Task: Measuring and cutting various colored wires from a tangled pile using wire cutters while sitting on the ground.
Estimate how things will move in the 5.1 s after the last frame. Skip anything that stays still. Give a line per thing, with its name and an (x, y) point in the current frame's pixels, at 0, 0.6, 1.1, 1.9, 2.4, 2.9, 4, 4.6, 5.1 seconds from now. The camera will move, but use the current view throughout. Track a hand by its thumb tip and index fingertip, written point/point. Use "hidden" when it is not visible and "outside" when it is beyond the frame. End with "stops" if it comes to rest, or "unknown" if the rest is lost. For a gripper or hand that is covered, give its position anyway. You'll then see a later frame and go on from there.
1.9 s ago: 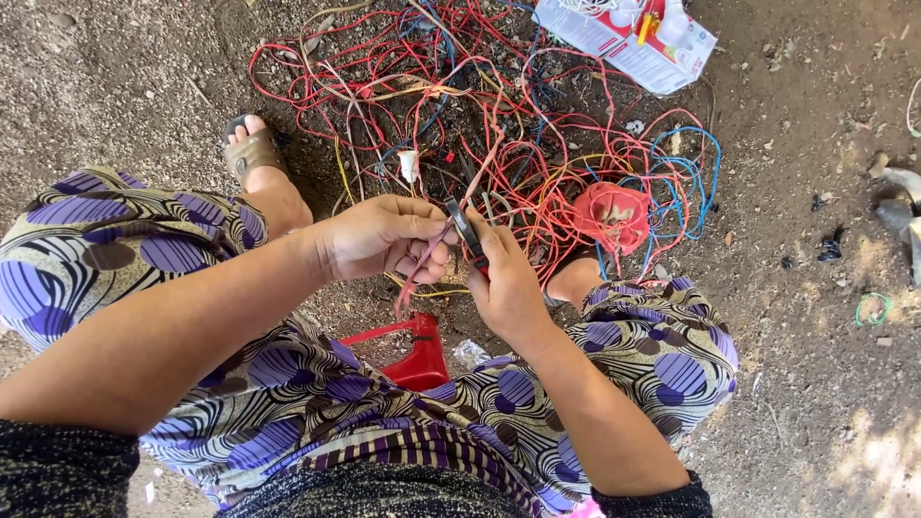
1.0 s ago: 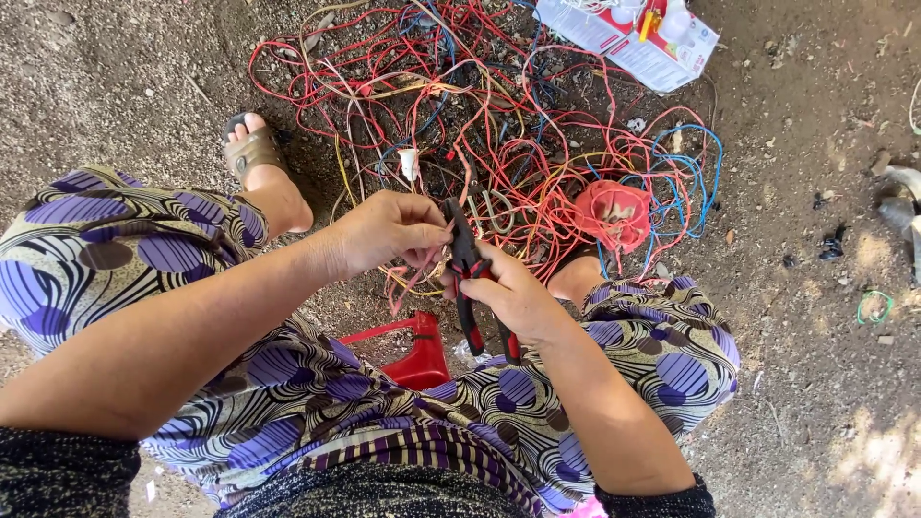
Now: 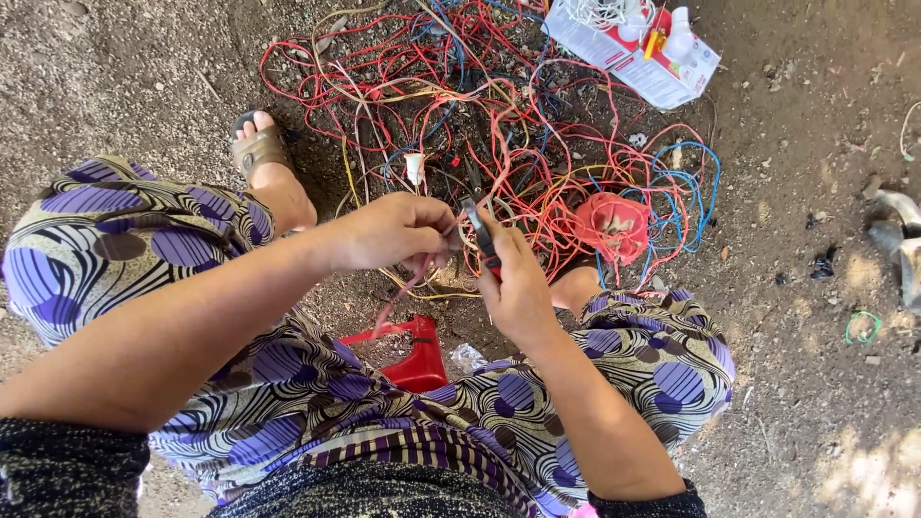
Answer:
black and red wire cutters: (485, 243) (470, 275) (493, 258) (514, 252) (514, 254) (512, 251) (548, 230) (663, 203) (695, 170)
pinkish-red wire: (460, 220) (454, 214) (463, 225) (478, 228) (482, 224) (470, 206) (495, 182) (560, 110) (564, 185)
left hand: (438, 242)/(453, 253) (422, 204)/(416, 212) (435, 257)/(452, 264) (450, 253)/(459, 270) (448, 248)/(444, 247) (440, 193)/(424, 184) (438, 204)/(457, 219) (467, 113)/(424, 114) (481, 245)/(489, 253)
right hand: (489, 264)/(481, 213) (460, 283)/(450, 250) (485, 281)/(476, 239) (499, 267)/(495, 232) (502, 271)/(497, 243) (498, 270)/(494, 235) (539, 235)/(545, 189) (634, 218)/(662, 159) (669, 198)/(696, 139)

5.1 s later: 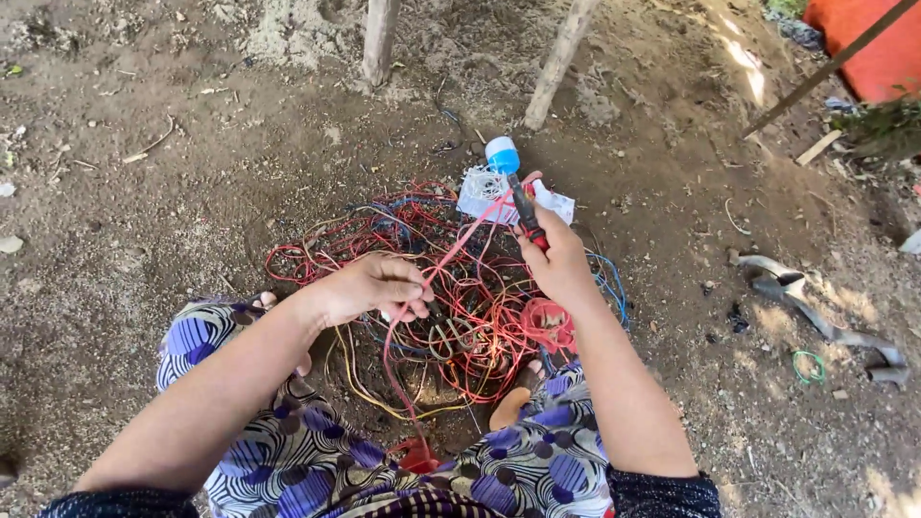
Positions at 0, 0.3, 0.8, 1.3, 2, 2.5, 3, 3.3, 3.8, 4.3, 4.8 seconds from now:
black and red wire cutters: (528, 220) (509, 223) (506, 244) (530, 247) (512, 247) (515, 238) (517, 230) (522, 235) (526, 237) (531, 231) (530, 230)
pinkish-red wire: (460, 243) (448, 245) (448, 241) (446, 244) (442, 249) (433, 229) (424, 207) (428, 208) (432, 229) stops
left hand: (421, 287)/(428, 295) (418, 297)/(419, 293) (414, 264)/(410, 264) (389, 261)/(402, 270) (388, 279)/(380, 274) (378, 245)/(382, 240) (352, 216)/(358, 209) (344, 218)/(348, 216) (358, 237)/(367, 228) (380, 251)/(390, 250) (372, 265)/(376, 259)
right hand: (523, 239)/(521, 205) (506, 233)/(500, 202) (500, 253)/(496, 226) (521, 260)/(517, 244) (503, 256)/(497, 240) (507, 249)/(502, 230) (506, 249)/(504, 223) (500, 238)/(493, 222) (512, 243)/(507, 229) (522, 242)/(516, 227) (520, 243)/(516, 229)

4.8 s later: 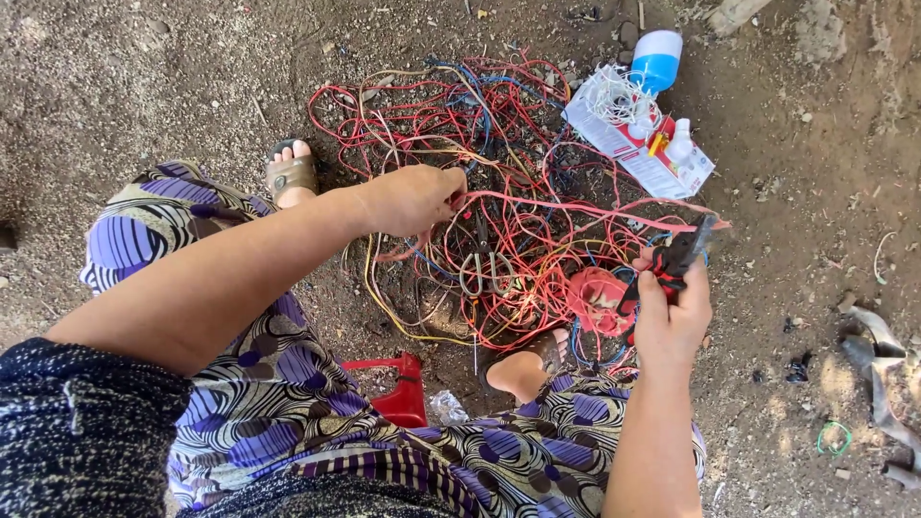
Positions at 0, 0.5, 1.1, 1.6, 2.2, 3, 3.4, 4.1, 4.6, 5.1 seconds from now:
black and red wire cutters: (672, 263) (679, 264) (663, 261) (561, 275) (510, 283) (505, 281) (505, 299) (517, 273) stops
pinkish-red wire: (540, 203) (542, 213) (543, 233) (487, 261) (478, 273) (485, 261) (485, 262) (491, 258) (496, 247) (491, 243)
left hand: (447, 212)/(454, 205) (461, 234)/(459, 224) (450, 235)/(442, 235) (399, 283)/(395, 258) (481, 268)/(485, 282) (479, 269)/(477, 271) (466, 272)/(472, 277) (472, 266)/(472, 272) (472, 249)/(481, 258) (481, 254)/(480, 260)
right hand: (648, 271)/(653, 253) (656, 270)/(669, 248) (642, 274)/(655, 242) (556, 286)/(556, 259) (509, 307)/(505, 265) (501, 306)/(502, 275) (495, 308)/(488, 277) (513, 295)/(514, 255) (519, 290)/(522, 248) (507, 291)/(506, 257)

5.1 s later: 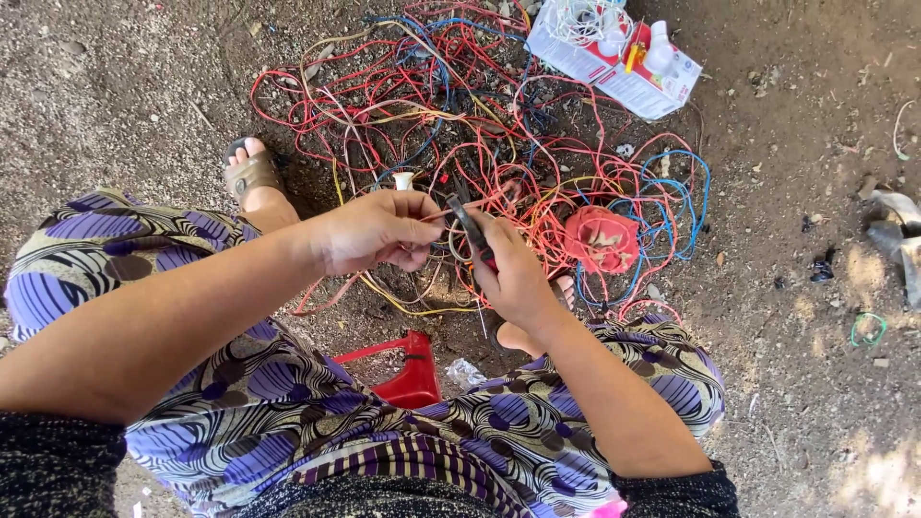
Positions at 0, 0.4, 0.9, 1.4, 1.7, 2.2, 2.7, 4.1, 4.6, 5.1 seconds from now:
black and red wire cutters: (475, 236) (474, 241) (487, 254) (475, 235) (479, 226) (473, 270) (480, 262) (474, 255) (467, 254) (484, 263)
pinkish-red wire: (445, 213) (441, 231) (450, 231) (436, 201) (445, 198) (444, 225) (445, 218) (445, 224) (455, 230) (448, 224)
left hand: (436, 227)/(437, 233) (433, 221)/(444, 246) (430, 250)/(436, 252) (410, 198)/(414, 198) (416, 183)/(426, 199) (437, 217)/(429, 228) (427, 229)/(436, 241) (428, 210)/(437, 240) (432, 242)/(434, 251) (421, 235)/(422, 240)
right hand: (474, 259)/(464, 223) (479, 259)/(467, 223) (475, 280)/(465, 237) (476, 260)/(468, 218) (498, 248)/(488, 199) (463, 288)/(447, 250) (468, 273)/(455, 246) (466, 279)/(464, 244) (472, 275)/(462, 231) (470, 275)/(460, 249)

